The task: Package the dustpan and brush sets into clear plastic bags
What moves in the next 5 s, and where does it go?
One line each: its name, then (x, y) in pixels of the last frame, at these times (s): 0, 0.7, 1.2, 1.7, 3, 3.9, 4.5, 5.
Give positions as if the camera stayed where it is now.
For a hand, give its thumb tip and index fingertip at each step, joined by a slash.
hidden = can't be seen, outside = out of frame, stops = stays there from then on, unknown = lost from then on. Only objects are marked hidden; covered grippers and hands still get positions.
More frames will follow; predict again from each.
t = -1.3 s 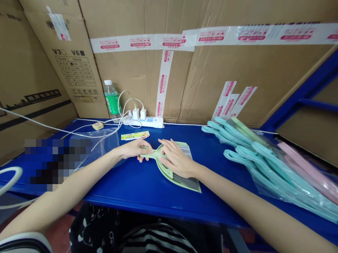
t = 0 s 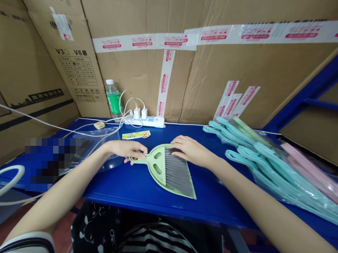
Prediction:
yellow printed label card: (136, 135) (136, 135) (139, 134) (140, 135) (150, 139) (169, 169) (170, 165) (170, 166)
left hand: (149, 160)/(140, 161) (146, 155)/(140, 157) (135, 139)/(137, 135) (133, 137)/(136, 137) (139, 136)/(144, 137) (160, 163)/(163, 167) (153, 160)/(167, 166) (151, 159)/(167, 167)
right hand: (171, 153)/(168, 152) (174, 148)/(175, 153) (175, 146)/(175, 152) (171, 148)/(170, 152) (177, 144)/(175, 148) (181, 145)/(176, 148) (184, 145)/(180, 148) (181, 147)/(179, 151)

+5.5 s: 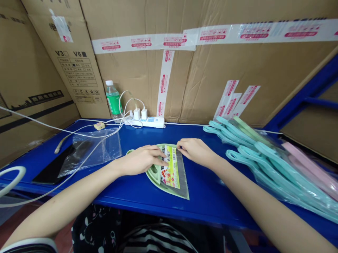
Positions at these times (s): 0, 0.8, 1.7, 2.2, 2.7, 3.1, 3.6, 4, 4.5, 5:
right hand: (181, 148)/(179, 153) (183, 147)/(181, 151) (181, 149)/(179, 152) (181, 148)/(179, 152) (183, 148)/(180, 152) (183, 148)/(180, 152) (175, 148)/(174, 147) (177, 150)/(174, 149) stops

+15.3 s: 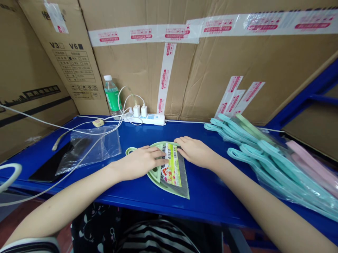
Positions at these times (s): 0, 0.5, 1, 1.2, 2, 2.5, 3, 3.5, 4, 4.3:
left hand: (157, 163)/(168, 163) (157, 163)/(167, 163) (157, 163)/(168, 163) (157, 163)/(167, 163) (157, 163)/(167, 163) (156, 163)/(168, 163) (156, 163)/(167, 163) (156, 162)/(167, 163) (155, 162)/(168, 164) (152, 158)/(162, 156)
right hand: (178, 149)/(175, 148) (178, 149)/(175, 148) (178, 148)/(175, 148) (178, 149)/(175, 148) (178, 148)/(176, 148) (178, 149)/(176, 148) (178, 149)/(176, 148) (179, 148)/(176, 147) (179, 168)/(173, 158) (178, 164)/(171, 147)

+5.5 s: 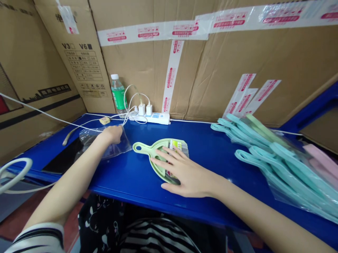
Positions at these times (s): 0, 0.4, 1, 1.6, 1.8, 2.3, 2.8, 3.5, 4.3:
green dustpan and brush set: (166, 158) (170, 152) (170, 153) (171, 154) (169, 150) (165, 150) (165, 146) (163, 150) (168, 148)
yellow printed label card: (174, 153) (179, 149) (179, 151) (179, 154) (175, 149) (172, 150) (172, 146) (169, 149) (176, 147)
clear plastic bag: hidden (132, 149) (137, 145) (135, 144) (135, 144) (133, 144) (139, 144) (144, 145) (155, 147)
right hand: (161, 189)/(149, 161) (164, 177)/(154, 154) unknown

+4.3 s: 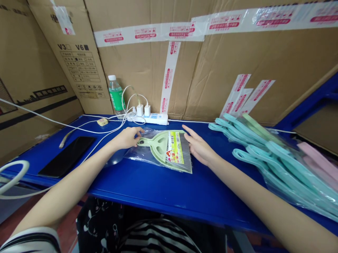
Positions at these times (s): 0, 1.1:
green dustpan and brush set: (167, 148) (151, 147)
yellow printed label card: (175, 148) (159, 148)
left hand: (139, 138)/(145, 136) (122, 134)/(129, 136)
right hand: (182, 134)/(180, 125) (176, 145)/(170, 141)

